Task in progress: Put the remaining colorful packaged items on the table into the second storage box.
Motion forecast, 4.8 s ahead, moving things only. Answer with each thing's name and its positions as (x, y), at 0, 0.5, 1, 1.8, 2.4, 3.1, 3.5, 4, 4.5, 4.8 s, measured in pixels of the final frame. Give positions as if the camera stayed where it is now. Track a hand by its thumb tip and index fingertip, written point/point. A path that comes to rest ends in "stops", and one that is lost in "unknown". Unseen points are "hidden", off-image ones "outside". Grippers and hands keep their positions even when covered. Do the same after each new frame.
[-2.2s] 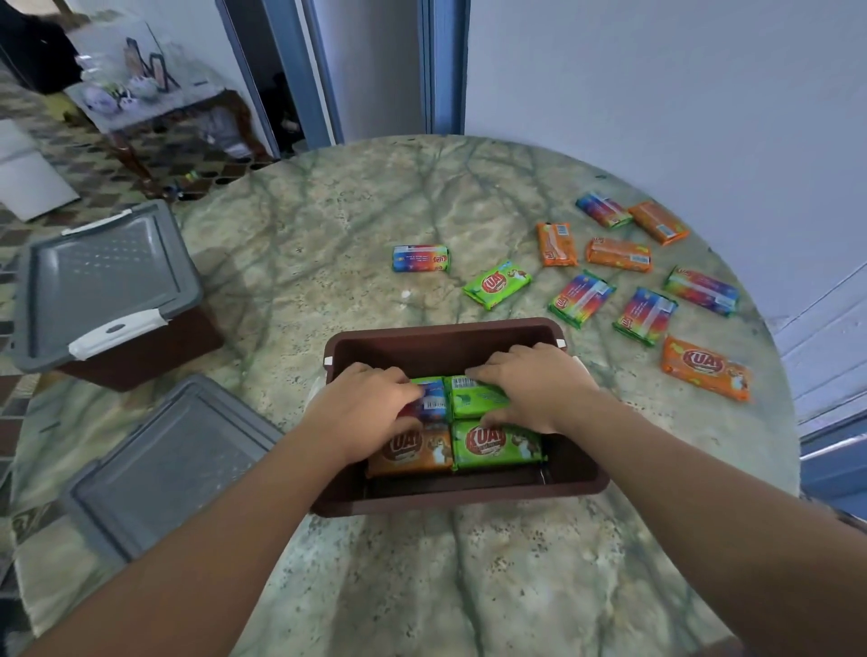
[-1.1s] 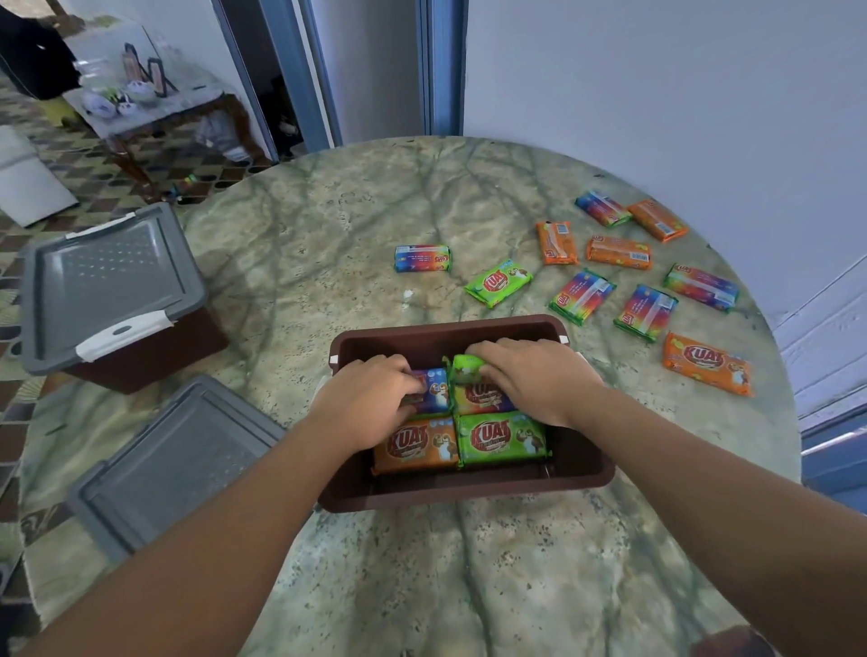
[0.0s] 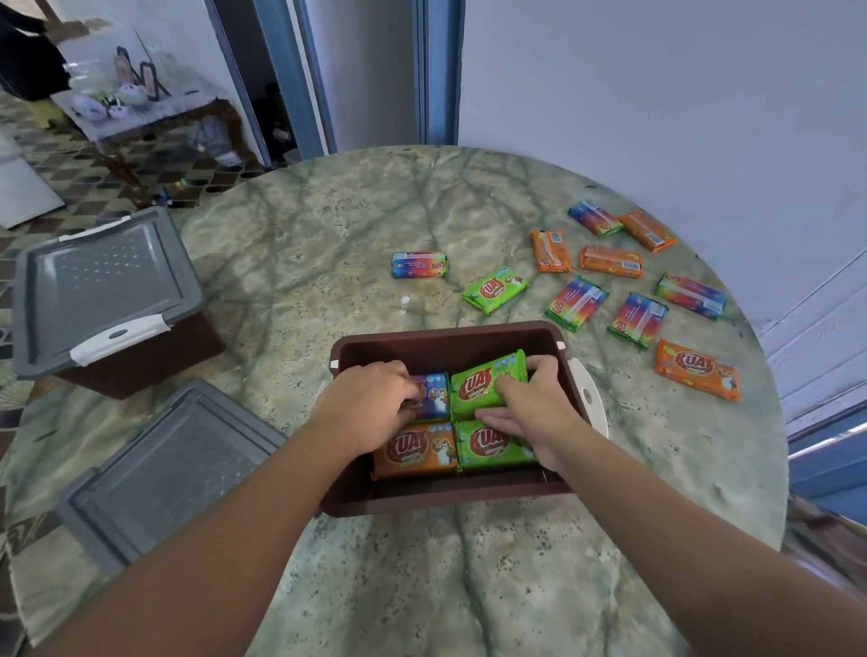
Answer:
open brown storage box: (461, 420) (461, 420) (457, 420) (604, 443) (620, 449) stops
green Kuat packet: (489, 383) (485, 393) (655, 422) stops
rainbow Kuat packet: (421, 397) (421, 396) (574, 398) stops
rainbow Kuat packet: (639, 318) (639, 318) (639, 318) (639, 318) (639, 318) (647, 315) (632, 299) (619, 305) (577, 427) (571, 453)
orange Kuat packet: (698, 370) (698, 370) (698, 370) (698, 370) (698, 370) (691, 364) (712, 335) (718, 319) (667, 458) (658, 472)
left hand: (425, 405)/(429, 390) (422, 406)/(426, 394) (374, 361)/(333, 352) (503, 350)/(494, 333) (654, 304)/(634, 307) (664, 331)/(638, 295) (658, 315)/(620, 281) (644, 335)/(623, 279) (604, 470)/(614, 402) (589, 483)/(609, 425)
right hand: (494, 380)/(514, 363) (489, 385)/(517, 353) (546, 369)/(555, 363) (714, 425)/(721, 410) (758, 337)/(735, 354) (676, 380)/(682, 341) (685, 346)/(720, 328) (685, 337)/(731, 312) (648, 488)/(660, 425) (644, 493)/(642, 418)

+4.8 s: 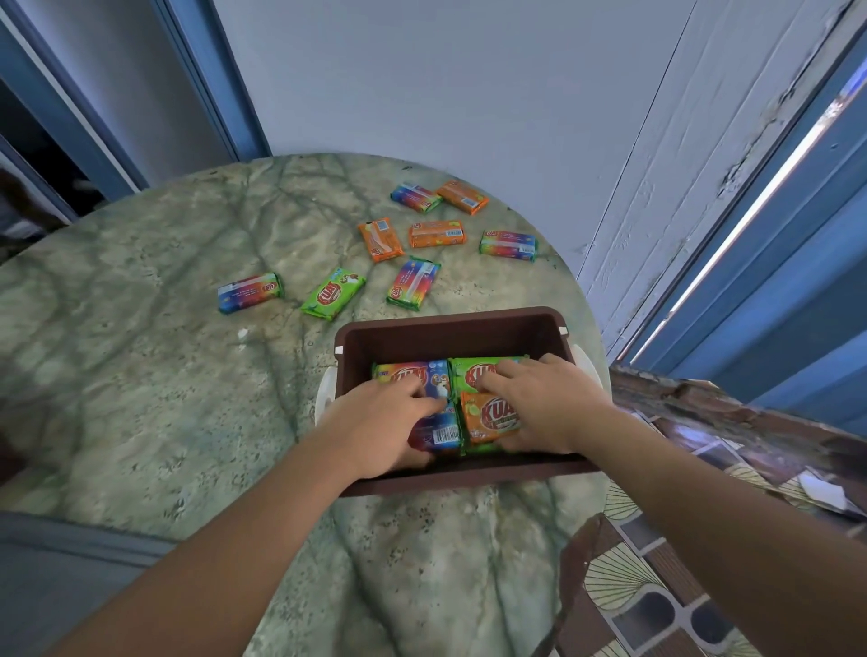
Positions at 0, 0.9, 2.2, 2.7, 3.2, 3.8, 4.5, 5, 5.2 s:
open brown storage box: (462, 402) (462, 402) (461, 404) (451, 387) (438, 368) stops
rainbow Kuat packet: (428, 428) (427, 424) (406, 418) stops
orange Kuat packet: (497, 416) (497, 419) (480, 392) stops
green Kuat packet: (333, 293) (333, 293) (333, 293) (333, 293) (333, 293) (333, 293) (345, 299) (315, 266) (348, 311)
rainbow Kuat packet: (413, 282) (413, 282) (413, 282) (413, 282) (413, 282) (413, 282) (401, 293) (398, 244) (417, 272)
left hand: (439, 452)/(447, 390) (435, 448)/(443, 383) (379, 353)/(340, 346) (336, 360)/(327, 368) (324, 370)/(286, 356) (351, 272)/(343, 275) (359, 312)/(325, 292) (350, 274)/(298, 249) (382, 324)/(330, 288)
right hand: (488, 439)/(472, 374) (486, 444)/(473, 381) (537, 346)/(556, 342) (519, 317)/(527, 313) (487, 296)/(492, 287) (401, 262)/(394, 258) (409, 308)/(394, 278) (395, 262)/(393, 226) (418, 294)/(412, 249)

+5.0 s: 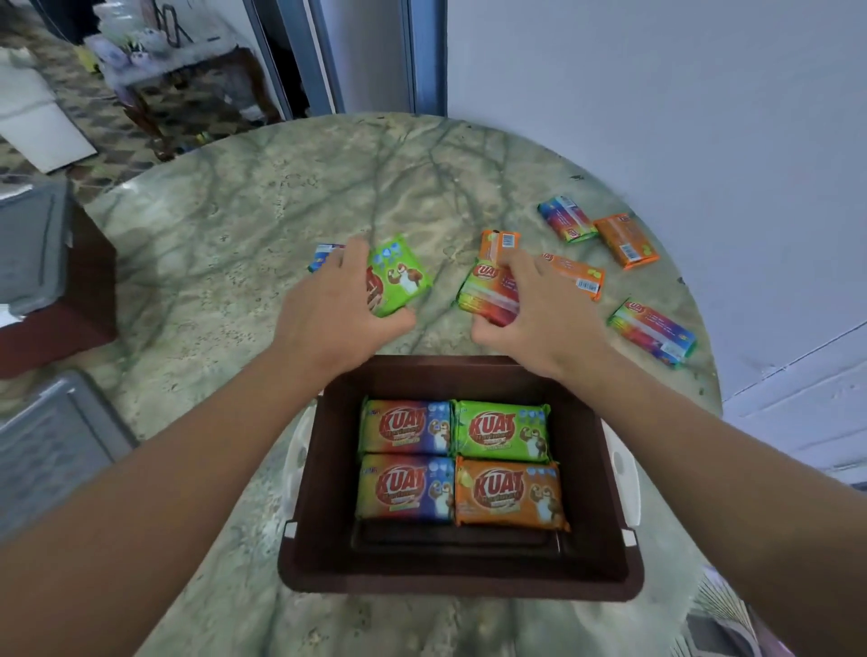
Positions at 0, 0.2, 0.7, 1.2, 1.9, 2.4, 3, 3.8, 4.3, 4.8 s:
green Kuat packet: (389, 279) (395, 351) (414, 417) (416, 427) stops
rainbow Kuat packet: (493, 291) (496, 342) (496, 427) (498, 430) (496, 424) (501, 430) (501, 435) (503, 428) stops
rainbow Kuat packet: (325, 257) (325, 257) (325, 257) (325, 257) (325, 257) (325, 257) (325, 257) (325, 257) (369, 275) (381, 279)
left hand: (413, 311)/(373, 257) (414, 392)/(381, 320) (430, 456)/(414, 394) (430, 462)/(429, 381) (436, 458)/(432, 404) (431, 450)/(431, 404) (434, 455)/(432, 407) (368, 285)/(353, 266) (368, 291)/(363, 263) (398, 301)/(379, 267)
right hand: (472, 319)/(499, 266) (475, 377)/(501, 311) (481, 460)/(489, 397) (474, 455)/(479, 385) (480, 442)/(487, 397) (490, 394)/(476, 376) (481, 425)/(488, 402) (453, 289)/(464, 274) (473, 260)/(487, 244) (470, 292)/(510, 246)

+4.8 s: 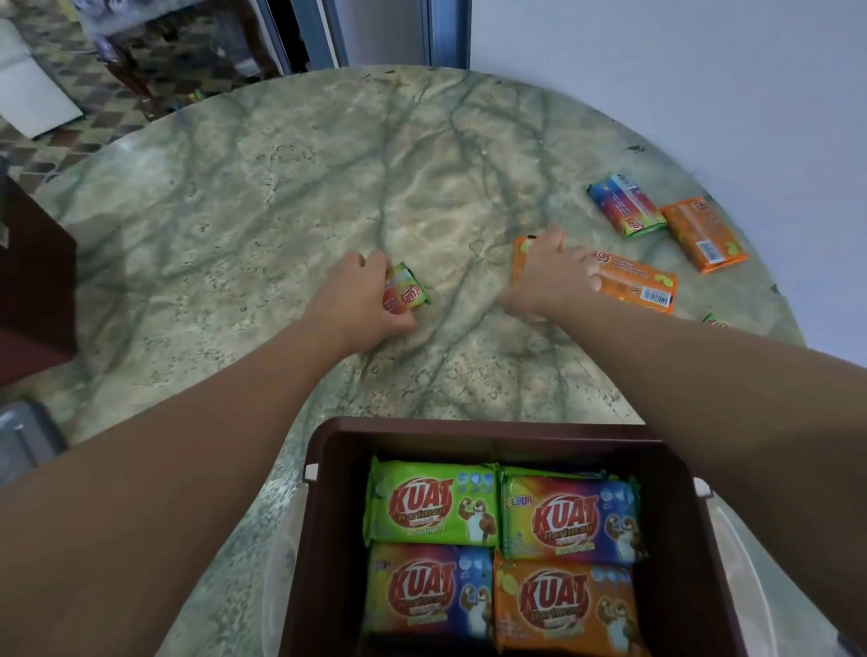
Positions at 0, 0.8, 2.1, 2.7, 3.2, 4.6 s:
rainbow Kuat packet: (393, 291) (438, 502) (445, 614) (443, 593) (442, 594) (458, 595)
orange Kuat packet: (531, 260) (549, 410) (556, 556) (556, 551) (560, 549) (559, 576)
left hand: (415, 317)/(390, 273) (453, 547)/(428, 452) (476, 613)/(491, 529) outside/(477, 547) outside/(470, 546) outside/(473, 586)
right hand: (503, 303)/(556, 243) (535, 503)/(568, 385) outside/(537, 516) outside/(558, 536) (588, 572)/(557, 514) (543, 627)/(540, 547)

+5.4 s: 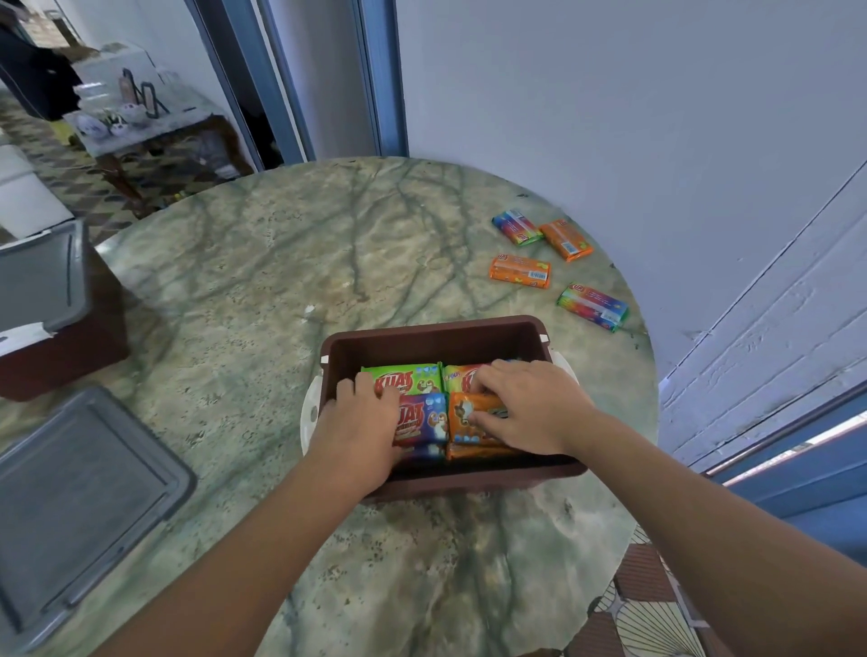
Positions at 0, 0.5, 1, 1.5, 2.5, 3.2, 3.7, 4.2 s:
open brown storage box: (443, 409) (443, 409) (443, 409) (443, 409) (453, 400) (480, 364) stops
rainbow Kuat packet: (413, 419) (414, 429) (417, 429) (419, 426) (431, 392) stops
orange Kuat packet: (484, 417) (481, 407) (478, 390) (481, 419) (512, 389) stops
rainbow Kuat packet: (592, 306) (592, 306) (592, 306) (592, 306) (592, 306) (592, 306) (577, 299) (575, 294)
left hand: (413, 442)/(393, 385) (414, 460)/(429, 394) (420, 450)/(431, 402) (422, 450)/(430, 403) (353, 361)/(338, 338) (481, 264)/(457, 231) (528, 268)/(533, 258) (522, 301)/(509, 272)
right hand: (465, 410)/(479, 393) (465, 404)/(480, 390) (475, 375)/(478, 337) (481, 442)/(479, 373) (541, 345)/(552, 337) (592, 274)/(581, 288) (575, 311)/(588, 293) (566, 306)/(587, 286)

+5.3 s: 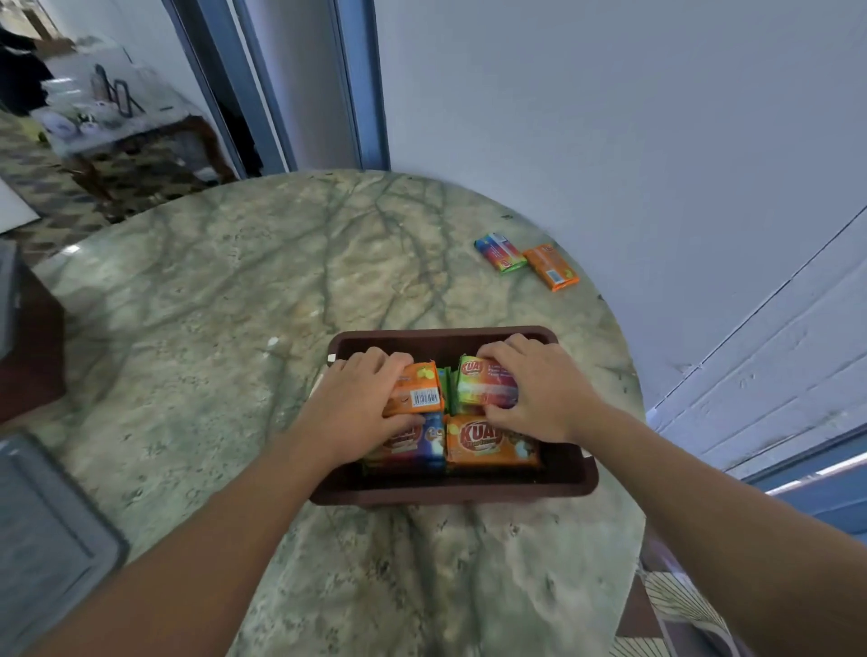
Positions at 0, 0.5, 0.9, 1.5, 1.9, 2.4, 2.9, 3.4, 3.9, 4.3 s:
left hand: (426, 415)/(412, 357) (430, 417)/(423, 360) (421, 410)/(422, 379) (428, 360)/(433, 352) (419, 404)/(423, 373) (420, 402)/(424, 371) (419, 399)/(425, 371) (419, 401)/(426, 374) (420, 401)/(427, 373) (430, 378)/(427, 358)
right hand: (481, 407)/(479, 354) (475, 400)/(469, 347) (475, 401)/(472, 349) (475, 401)/(473, 347) (475, 401)/(475, 347) (474, 388)/(473, 351) (498, 355)/(489, 350) (469, 399)/(464, 357) (464, 468)/(451, 386) (466, 384)/(468, 355)

